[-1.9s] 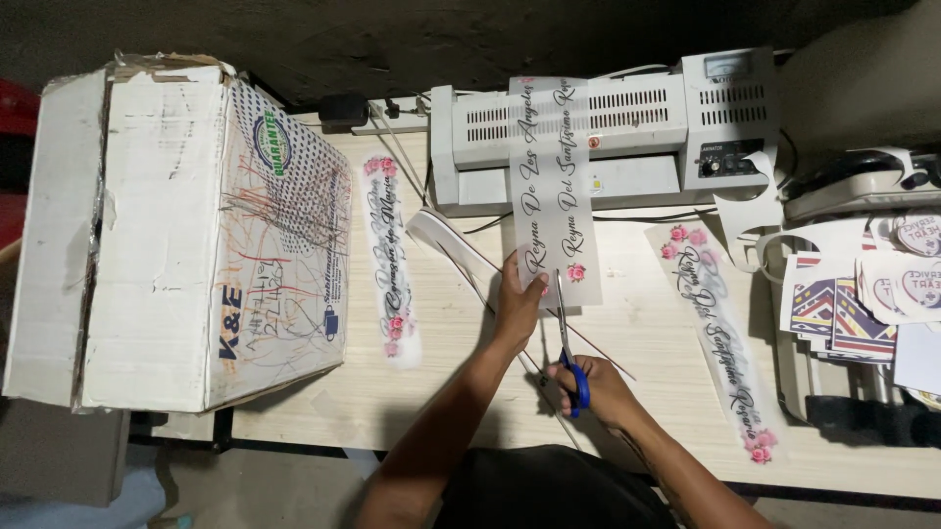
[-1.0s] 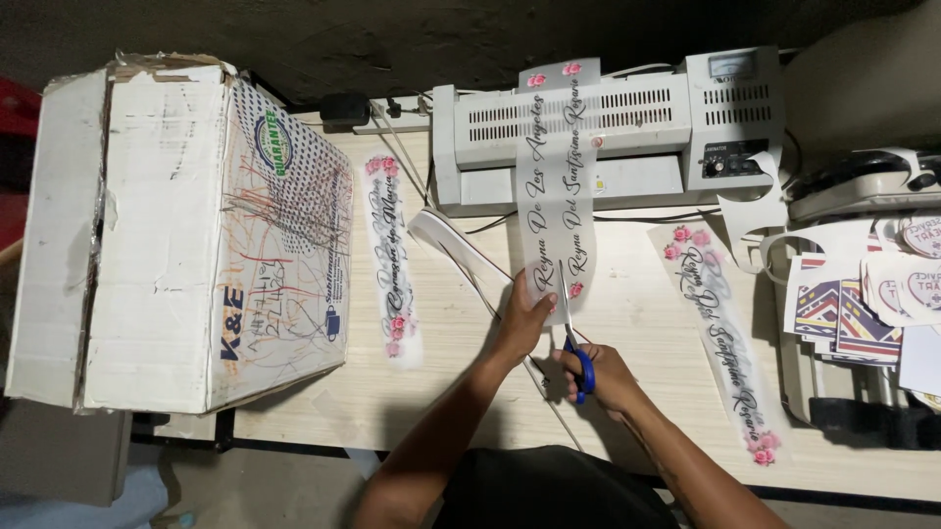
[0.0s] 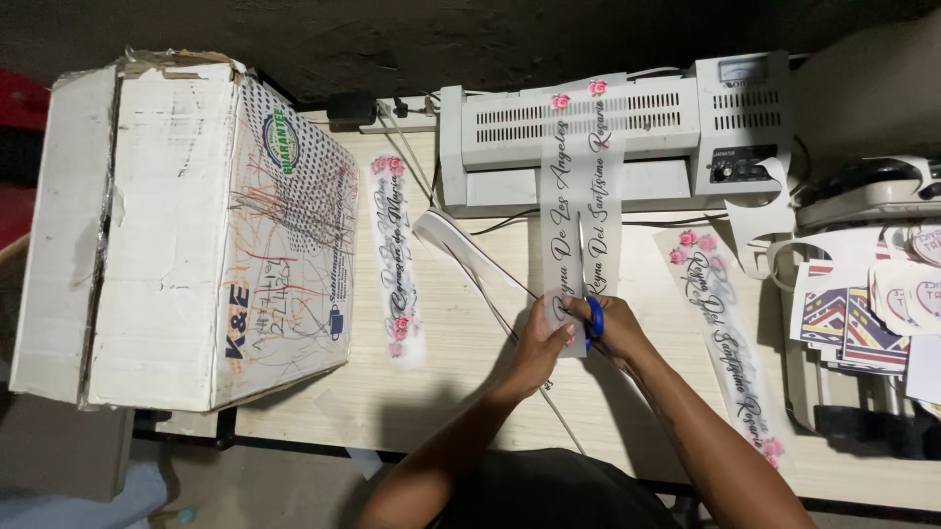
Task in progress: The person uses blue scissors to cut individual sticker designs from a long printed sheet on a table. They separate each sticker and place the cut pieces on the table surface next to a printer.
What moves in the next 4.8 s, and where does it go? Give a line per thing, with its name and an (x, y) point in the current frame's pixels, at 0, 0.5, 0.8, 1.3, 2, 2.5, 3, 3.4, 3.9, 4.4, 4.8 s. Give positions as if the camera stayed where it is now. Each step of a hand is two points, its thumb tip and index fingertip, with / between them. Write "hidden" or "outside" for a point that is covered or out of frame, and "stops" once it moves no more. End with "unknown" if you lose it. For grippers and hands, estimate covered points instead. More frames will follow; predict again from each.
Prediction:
blue-handled scissors: (587, 288) (590, 266) (593, 249) (604, 219) (611, 180) (613, 177) (568, 162) (467, 158) (612, 303) (643, 327) (671, 310)
"Reyna De Los Angeles" sticker strip: (562, 222) (566, 233) (569, 244) (578, 251) (585, 254) (585, 252) (525, 254) (393, 259) (387, 256) stops
"Reyna Del Santisimo Rosario" sticker strip: (601, 209) (606, 215) (611, 217) (622, 212) (628, 181) (633, 175) (618, 219) stops
long folded white offcut strip: (463, 251) (463, 251) (463, 251) (463, 251) (463, 251) (463, 251) (463, 251) (463, 251) (463, 251) (467, 250) (476, 288)
left hand: (573, 327)/(562, 293) (575, 342)/(567, 307) (579, 351)/(566, 313) (584, 368)/(575, 329) (589, 372)/(580, 334) (586, 371)/(577, 331) (495, 357)/(495, 339) (388, 336)/(378, 317) (396, 324)/(372, 299) (461, 243)/(449, 222) (431, 271)/(432, 248)
right hand: (566, 298)/(570, 314) (572, 277)/(584, 298) (573, 263)/(581, 279) (580, 229)/(591, 248) (589, 189)/(599, 208) (587, 189)/(595, 205) (542, 194)/(547, 194) (436, 192)/(452, 194) (585, 328)/(598, 329) (642, 361)/(653, 341) (671, 352)/(699, 330)

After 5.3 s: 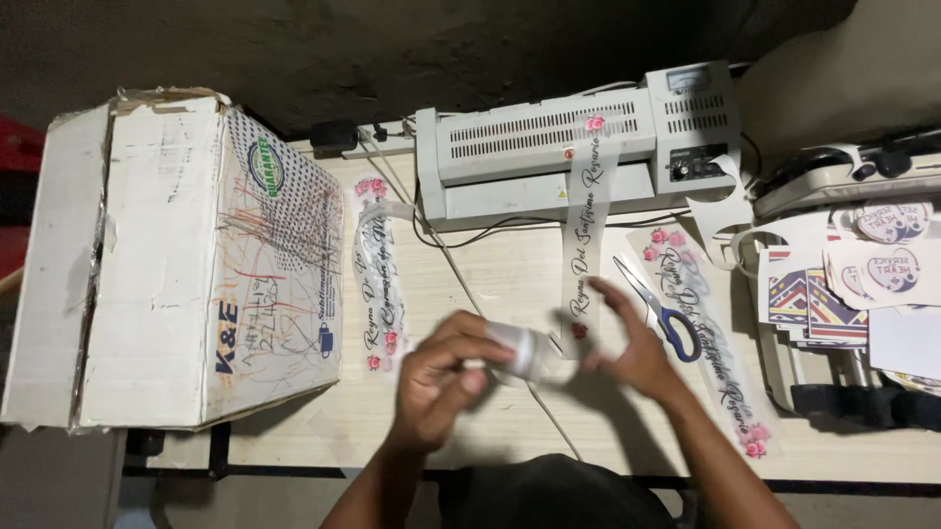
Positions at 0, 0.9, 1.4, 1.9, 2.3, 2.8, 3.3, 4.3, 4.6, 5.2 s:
long folded white offcut strip: (515, 350) (604, 427) (526, 428) (512, 459) (546, 496) (511, 447) (517, 427) (498, 449) (370, 438) (243, 442)
left hand: (475, 370)/(498, 357) (553, 459)/(526, 376) (518, 431)/(516, 393) (488, 410)/(490, 389) (537, 422)/(562, 398) (494, 374)/(502, 372) (499, 371)/(491, 337) (519, 411)/(528, 399) (366, 406)/(368, 394) (269, 404)/(246, 411)
right hand: (580, 358)/(597, 284) (624, 429)/(600, 386) (610, 432)/(634, 377) (615, 420)/(616, 394) (541, 464)/(545, 415) (529, 478)/(530, 398) (558, 406)/(554, 376) (522, 376)/(520, 367) (558, 385)/(558, 373) (612, 371)/(614, 362)

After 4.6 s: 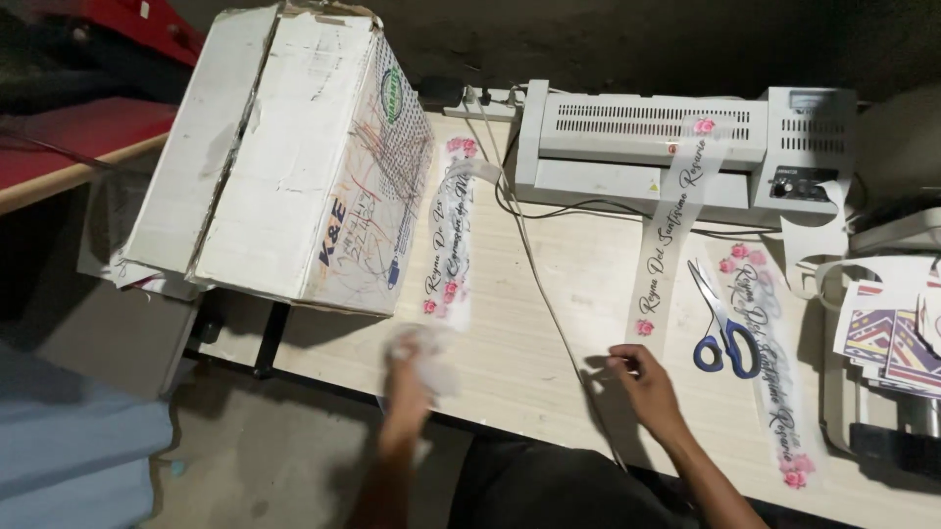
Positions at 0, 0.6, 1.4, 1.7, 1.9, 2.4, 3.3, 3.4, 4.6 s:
blue-handled scissors: (722, 320) (722, 320) (717, 323) (718, 320) (721, 319) (734, 338) (623, 321) (622, 325) (686, 298)
"Reyna Del Santisimo Rosario" sticker strip: (668, 228) (668, 228) (668, 228) (668, 228) (672, 226) (662, 244) (573, 238) (569, 230) (581, 262)
long folded white offcut strip: (426, 364) (308, 342) (338, 372) (338, 372) hidden hidden hidden hidden hidden
left hand: (415, 345)/(417, 336) (327, 322)/(302, 325) (563, 315)/(563, 295) (655, 266)/(655, 247) (671, 246)/(645, 226) (660, 256)/(656, 246) (586, 254)/(567, 218) (579, 247)/(557, 215) (619, 276)/(615, 249)
right hand: (609, 362)/(610, 354) (662, 365)/(664, 358) (714, 357)/(743, 343) (712, 346)/(744, 333) (715, 342)/(746, 329) (715, 355)/(721, 344) (603, 352)/(609, 338) (603, 357)/(609, 342) (654, 319)/(667, 317)

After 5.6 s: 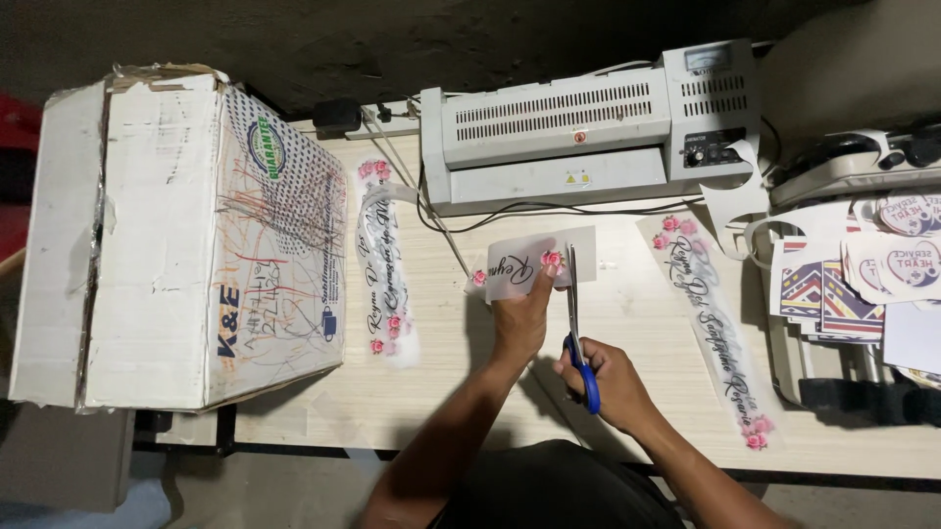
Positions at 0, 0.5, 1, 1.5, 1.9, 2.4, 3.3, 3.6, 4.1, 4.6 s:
blue-handled scissors: (575, 335) (589, 330) (642, 294) (652, 322) (628, 339) (604, 279) (649, 192) (594, 312) (572, 346) (575, 344)
"Reyna Del Santisimo Rosario" sticker strip: (512, 269) (526, 278) (551, 298) (505, 282) (495, 285) (555, 318) (559, 256) (516, 225) (532, 218) (534, 218)
left hand: (552, 265)/(550, 249) (574, 282)/(572, 267) (598, 329)/(592, 273) (436, 222)/(441, 208) (455, 218)/(465, 201) (553, 247)/(566, 238) (549, 336)/(553, 296) (536, 266)/(507, 199) (547, 268)/(522, 199) (552, 271)/(526, 203)
right hand: (555, 367)/(563, 372) (567, 361)/(575, 368) (605, 326)/(605, 328) (624, 358)/(625, 355) (606, 371)/(616, 366) (567, 322)/(571, 310) (611, 224)/(624, 220) (571, 352)/(580, 344) (553, 381)/(562, 381) (562, 377)/(564, 380)

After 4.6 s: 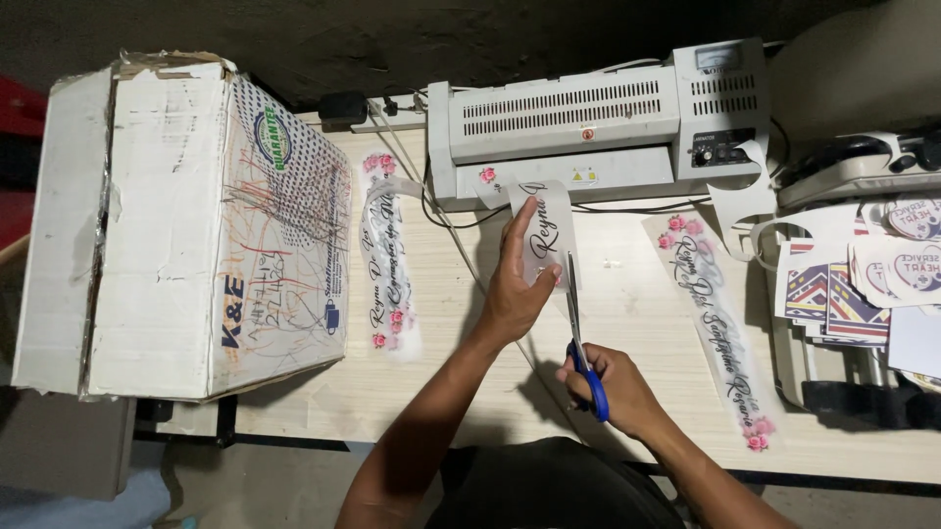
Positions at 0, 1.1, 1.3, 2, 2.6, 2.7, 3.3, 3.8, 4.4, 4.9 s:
blue-handled scissors: (578, 342) (582, 329) (585, 326) (583, 343) (581, 341) (584, 336) (584, 346) (591, 342) (596, 332) (591, 345)
"Reyna Del Santisimo Rosario" sticker strip: (541, 215) (548, 233) (552, 236) (547, 250) (552, 260) (556, 267) (559, 281) (567, 296) (572, 302) (566, 315)
left hand: (557, 268)/(532, 199) (569, 308)/(545, 236) (573, 317)/(551, 245) (552, 294)/(551, 235) (556, 313)/(553, 247) (556, 322)/(553, 257) (552, 282)/(550, 234) (557, 310)/(559, 249) (564, 327)/(567, 269) (566, 302)/(568, 243)

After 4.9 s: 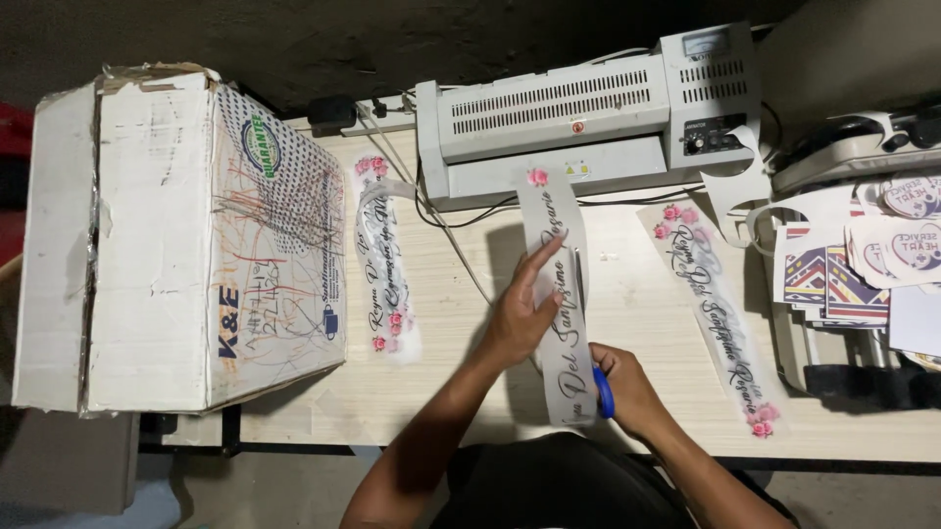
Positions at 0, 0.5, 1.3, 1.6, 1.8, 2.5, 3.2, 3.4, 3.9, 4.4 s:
blue-handled scissors: (588, 338) (586, 332) (593, 329) (595, 323) (592, 323) (600, 314) (647, 268) (703, 246) (631, 288) (581, 348)
"Reyna Del Santisimo Rosario" sticker strip: (560, 309) (561, 311) (570, 323) (574, 325) (571, 328) (579, 334) (567, 342) (606, 287) (573, 272) (540, 238)
thin clear film trimming: hidden hidden hidden hidden hidden (605, 277) (557, 267) stops
left hand: (560, 296)/(559, 237) (561, 309)/(563, 245) (559, 293)/(564, 237) (561, 304)/(566, 246) (561, 306)/(565, 246) (570, 325)/(577, 271) (551, 339)/(600, 272) (531, 268)/(534, 248) (576, 303)/(573, 255) (547, 280)/(546, 217)
right hand: (570, 373)/(561, 363) (570, 367)/(563, 365) (571, 368)/(563, 358) (572, 365)/(565, 353) (574, 366)/(569, 355) (579, 352)/(572, 343) (624, 317)/(622, 314) (643, 293)/(643, 293) (596, 327)/(593, 323) (560, 390)/(570, 388)

